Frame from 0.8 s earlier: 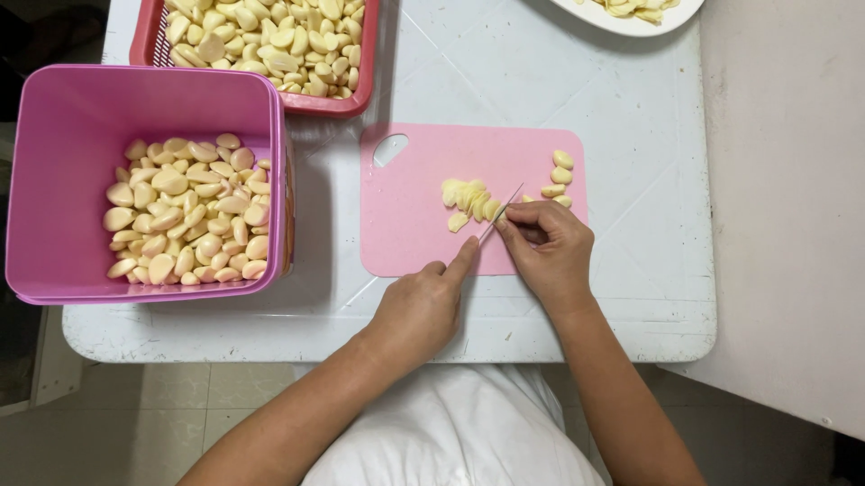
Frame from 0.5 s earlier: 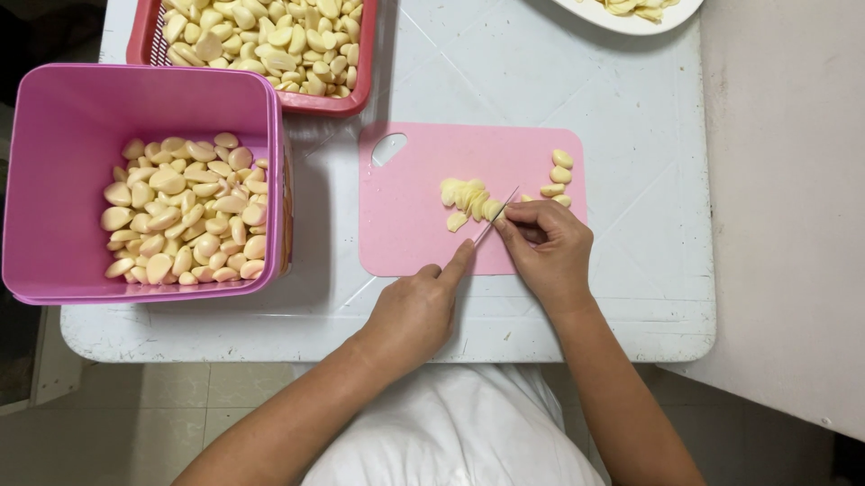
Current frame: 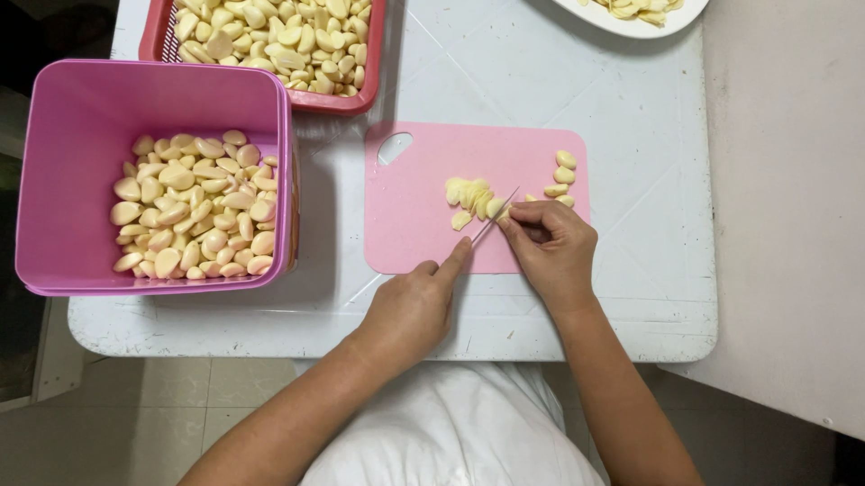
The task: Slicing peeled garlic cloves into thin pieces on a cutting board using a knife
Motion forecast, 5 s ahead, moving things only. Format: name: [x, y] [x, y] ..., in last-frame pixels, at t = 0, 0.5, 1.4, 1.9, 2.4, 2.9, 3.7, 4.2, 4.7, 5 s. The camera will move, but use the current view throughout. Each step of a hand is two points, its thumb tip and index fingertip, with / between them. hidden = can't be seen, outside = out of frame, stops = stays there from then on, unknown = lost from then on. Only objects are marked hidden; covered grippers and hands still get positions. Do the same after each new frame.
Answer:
small paring knife: [491, 221] [494, 224] [493, 222] [497, 216] [504, 209] [487, 224] [490, 226] [493, 222] [501, 214] [506, 209]
left hand: [443, 290]/[462, 246] [443, 295]/[462, 251] [445, 291]/[464, 249] [453, 287]/[471, 243] [456, 277]/[476, 233] [440, 285]/[458, 246] [443, 290]/[460, 251] [445, 293]/[463, 252] [457, 284]/[472, 243] [462, 276]/[477, 236]

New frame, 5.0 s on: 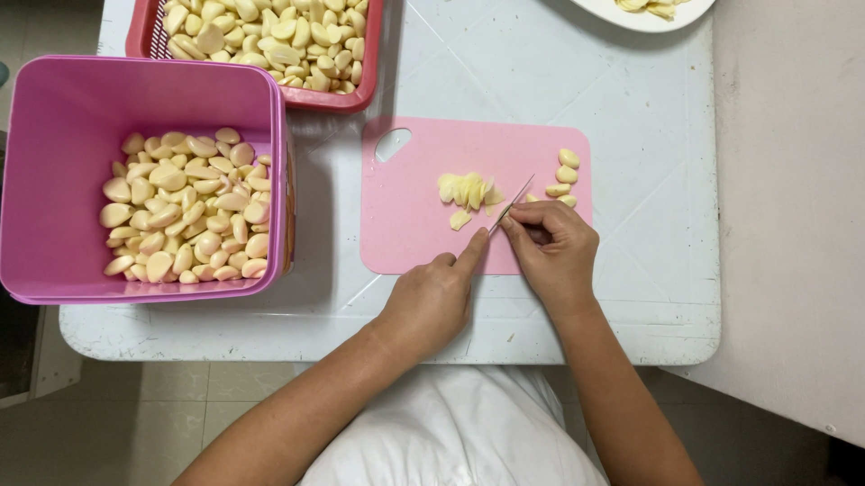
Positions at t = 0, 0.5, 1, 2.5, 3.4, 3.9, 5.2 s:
small paring knife: [507, 211] [506, 212] [491, 228] [505, 211] [490, 231] stops
left hand: [461, 279]/[476, 238] [457, 281]/[478, 239] [444, 298]/[462, 253] [460, 282]/[477, 237] [441, 307]/[462, 258] [450, 301]/[468, 254] [444, 300]/[461, 255]

